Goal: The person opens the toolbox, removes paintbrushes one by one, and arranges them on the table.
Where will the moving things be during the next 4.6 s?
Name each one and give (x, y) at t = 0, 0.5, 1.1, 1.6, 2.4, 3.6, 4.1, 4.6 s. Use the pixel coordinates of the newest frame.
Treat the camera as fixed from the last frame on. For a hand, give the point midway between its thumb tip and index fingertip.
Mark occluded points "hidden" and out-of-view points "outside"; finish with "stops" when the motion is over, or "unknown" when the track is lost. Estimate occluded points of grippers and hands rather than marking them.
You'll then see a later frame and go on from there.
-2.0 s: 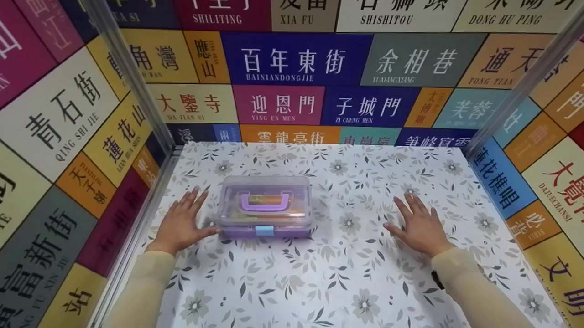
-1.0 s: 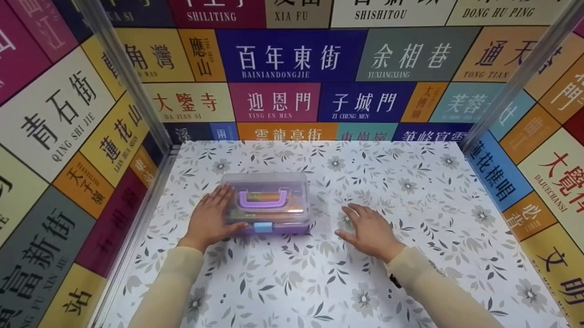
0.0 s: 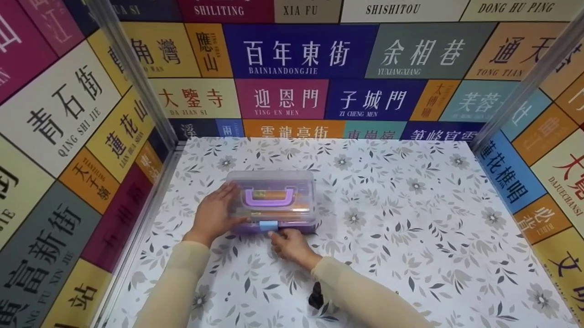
right hand: (277, 233) (277, 228) (276, 225) (275, 225) (275, 226) (306, 235) (320, 205) (316, 202)

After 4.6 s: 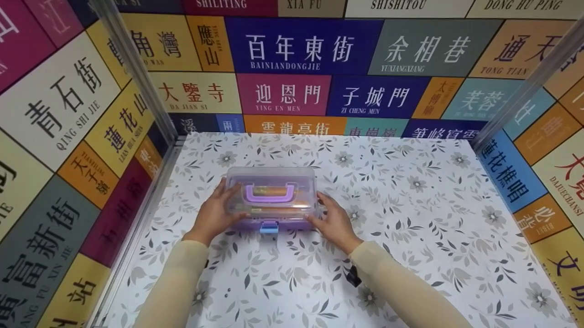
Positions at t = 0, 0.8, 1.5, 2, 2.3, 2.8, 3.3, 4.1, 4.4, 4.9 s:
purple toolbox with clear lid: (270, 199) (269, 197) (268, 196) (267, 196) (268, 195) (269, 194) (269, 194) (269, 189) stops
left hand: (250, 195) (247, 183) (233, 204) (241, 205) stops
right hand: (317, 199) (315, 196) (315, 194) (316, 191) (315, 185) (315, 176) (315, 164) (318, 143) (319, 138) (320, 138)

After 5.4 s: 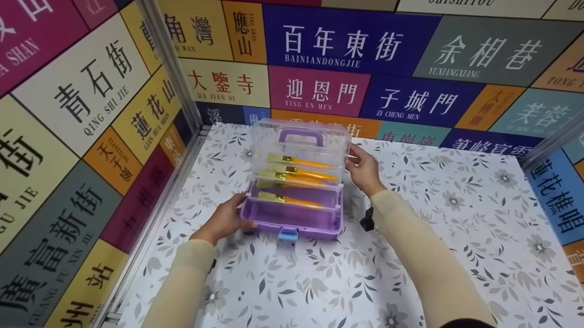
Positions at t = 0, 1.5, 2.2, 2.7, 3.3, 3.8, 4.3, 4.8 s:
right hand: (352, 148) (346, 162) (347, 164) (361, 163) (364, 154) (347, 152) (332, 139) (324, 133)

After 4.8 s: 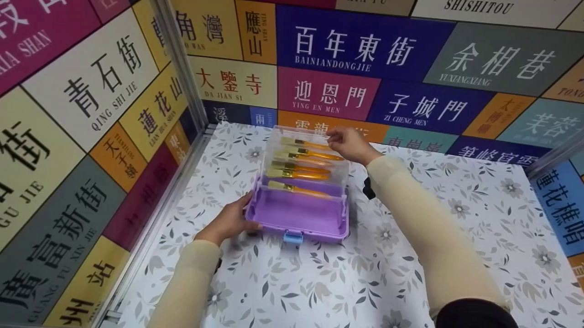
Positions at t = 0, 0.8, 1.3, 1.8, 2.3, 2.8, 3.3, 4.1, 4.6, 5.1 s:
orange-handled paintbrush: (308, 144) (308, 144) (309, 145) (311, 141) (321, 133) (358, 149) (394, 185) (402, 206) (389, 208) (378, 211)
right hand: (333, 137) (324, 141) (324, 142) (322, 141) (334, 133) (374, 154) (411, 193) (413, 210) (398, 211) (388, 211)

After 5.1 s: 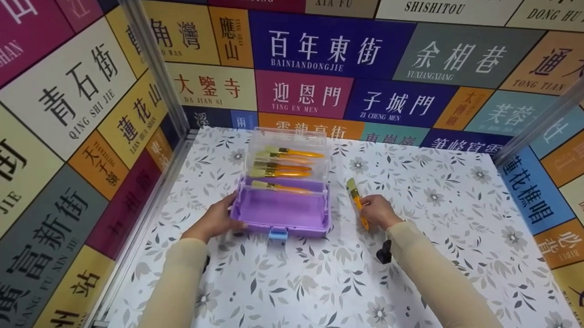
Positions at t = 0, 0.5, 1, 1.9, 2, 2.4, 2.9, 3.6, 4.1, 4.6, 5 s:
right hand: (367, 203) (360, 206) (357, 210) (363, 208) (365, 207) (376, 205) (382, 194) (351, 172) (322, 155) (308, 146) (305, 149)

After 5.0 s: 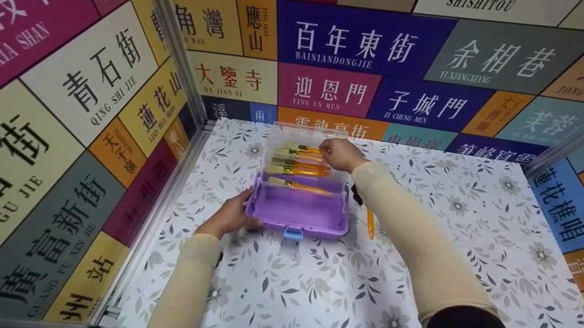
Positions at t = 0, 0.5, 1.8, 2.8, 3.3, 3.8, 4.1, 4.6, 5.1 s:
orange-handled paintbrush: (313, 150) (313, 150) (312, 154) (336, 149) (368, 166) (396, 189) (409, 200) (416, 211) (415, 216)
right hand: (326, 148) (323, 149) (324, 152) (350, 151) (383, 169) (411, 194) (423, 204) (430, 215) (427, 220)

